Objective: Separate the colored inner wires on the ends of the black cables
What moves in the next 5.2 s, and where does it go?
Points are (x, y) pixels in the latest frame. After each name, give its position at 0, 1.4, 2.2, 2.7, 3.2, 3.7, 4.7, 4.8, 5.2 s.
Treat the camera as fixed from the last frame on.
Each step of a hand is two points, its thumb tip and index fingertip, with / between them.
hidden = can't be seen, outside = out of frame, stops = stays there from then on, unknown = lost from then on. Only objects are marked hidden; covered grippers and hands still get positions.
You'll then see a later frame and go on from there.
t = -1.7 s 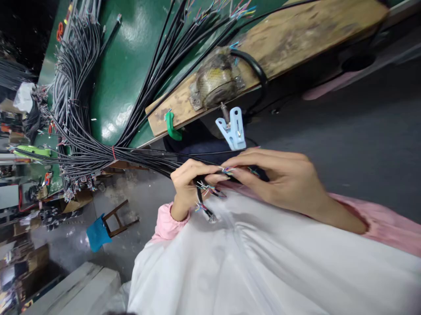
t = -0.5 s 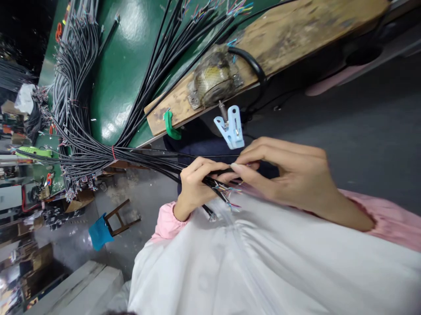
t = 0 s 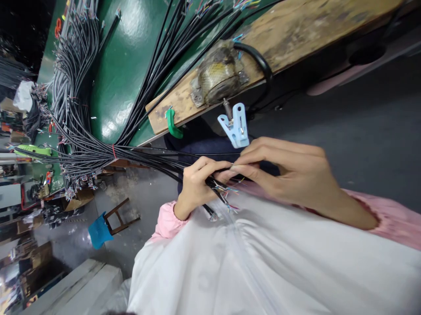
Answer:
bundle of black cables: (148, 157) (147, 158) (148, 159) (148, 158) (149, 157) (149, 156) (151, 149) (151, 151) (149, 153)
left hand: (240, 178)/(233, 166) (222, 174)/(225, 177) (222, 181)/(218, 190) (233, 183)/(231, 161) (238, 207)/(249, 192) (249, 181)/(233, 178) (263, 149)/(238, 161) (262, 154)/(239, 162) (226, 185)/(228, 170)
right hand: (227, 165)/(235, 174) (239, 152)/(236, 161) (230, 169)/(220, 175) (231, 161)/(229, 169) (252, 154)/(243, 170) (240, 163)/(233, 179) unknown

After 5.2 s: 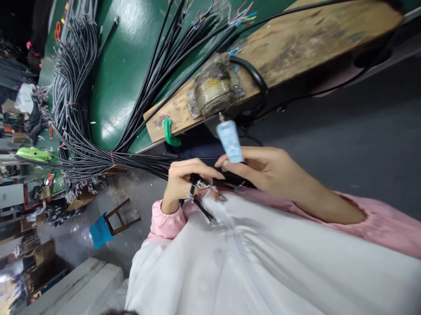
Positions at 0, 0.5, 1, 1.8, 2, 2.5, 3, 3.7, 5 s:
left hand: (221, 199)/(224, 182) (229, 195)/(224, 184) (232, 199)/(226, 190) (231, 193)/(240, 181) (231, 199)/(240, 193) (226, 196)/(235, 194) (221, 176)/(232, 176) (236, 170)/(252, 173) (226, 188)/(221, 185)
right hand: (222, 164)/(220, 173) (228, 177)/(225, 185) (231, 180)/(222, 186) (229, 186)/(223, 184) (229, 181)/(225, 183) (231, 175)/(220, 187) (237, 123)/(230, 149) (243, 109)/(219, 149) (219, 183)/(230, 190)

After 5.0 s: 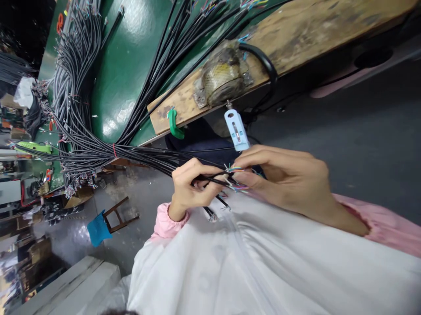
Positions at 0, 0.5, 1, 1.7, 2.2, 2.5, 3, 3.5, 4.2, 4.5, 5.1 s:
left hand: (231, 177)/(225, 176) (238, 177)/(224, 175) (234, 167)/(225, 172) (237, 176)/(225, 172) (236, 172)/(224, 174) (236, 177)/(221, 174) (233, 174)/(225, 168) (221, 171)/(219, 174) (224, 178)/(237, 184) (225, 182)/(228, 192) (226, 182)/(233, 189)
right hand: (225, 170)/(235, 178) (231, 165)/(232, 180) (227, 157)/(228, 165) (223, 161)/(224, 168) (226, 159)/(226, 172) (223, 163)/(223, 174) (225, 161)/(222, 166) (217, 161)/(216, 169) (233, 161)/(225, 172) (229, 171)/(217, 178) (245, 161)/(230, 170)

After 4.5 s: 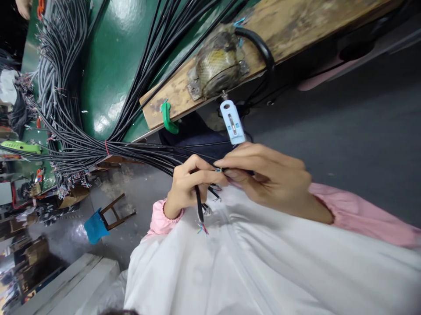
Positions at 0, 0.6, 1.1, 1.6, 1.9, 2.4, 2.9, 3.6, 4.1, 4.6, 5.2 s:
left hand: (221, 177)/(223, 186) (222, 176)/(229, 183) (219, 173)/(218, 161) (245, 173)/(224, 170) (251, 163)/(223, 162) (254, 151)/(228, 158) (248, 163)/(222, 166) (225, 173)/(218, 170) (212, 167)/(213, 177) (230, 170)/(222, 165) (225, 174)/(229, 174)
right hand: (224, 166)/(212, 173) (240, 155)/(225, 164) (221, 160)/(213, 170) (237, 114)/(234, 135) (235, 90)/(217, 129) (250, 85)/(221, 130) (250, 123)/(233, 149) (230, 172)/(220, 181) (221, 163)/(217, 173) (215, 163)/(218, 166) (233, 164)/(221, 168)

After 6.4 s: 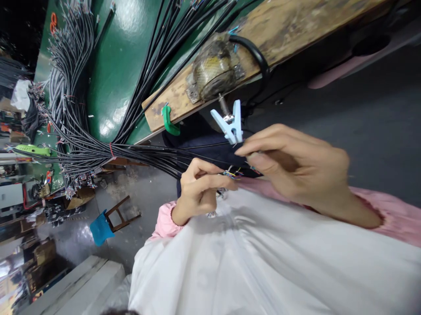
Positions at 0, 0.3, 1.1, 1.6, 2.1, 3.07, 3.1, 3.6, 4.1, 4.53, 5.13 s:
bundle of black cables: (146, 157) (146, 157) (146, 156) (144, 155) (144, 157) (146, 154) (146, 154) (148, 149) (147, 152) (152, 159) (154, 160)
left hand: (215, 179)/(238, 188) (221, 179)/(242, 177) (222, 177)/(235, 184) (219, 174)/(229, 180) (221, 183)/(229, 192) (256, 169)/(230, 175) (257, 167)/(230, 174) (262, 141)/(226, 163) (252, 167)/(235, 170) (144, 108)/(136, 97) (164, 86)/(152, 82)
right hand: (241, 153)/(229, 160) (226, 167)/(222, 174) (227, 154)/(227, 164) (221, 165)/(216, 173) (224, 170)/(215, 181) (240, 129)/(230, 143) (239, 123)/(227, 138) (230, 99)/(214, 133) (222, 132)/(223, 151) (204, 158)/(202, 160) (211, 171)/(207, 174)

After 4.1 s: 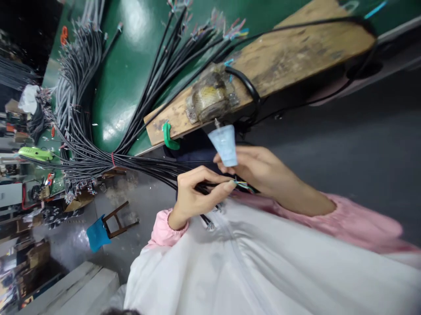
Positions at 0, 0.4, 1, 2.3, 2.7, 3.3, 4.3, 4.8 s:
bundle of black cables: (148, 165) (153, 171) (155, 171) (146, 167) stops
left hand: (247, 191)/(232, 190) (147, 122)/(140, 111) (167, 103)/(157, 98) (202, 190)/(207, 189) (220, 192)/(216, 188) (221, 187)/(219, 188) (225, 193)/(219, 188) (226, 193)/(220, 187)
right hand: (220, 153)/(221, 169) (204, 174)/(202, 175) (210, 186)/(206, 188) (204, 194)/(199, 189) (221, 182)/(219, 191) (226, 179)/(223, 190) (222, 184)/(219, 193) (222, 179)/(222, 190)

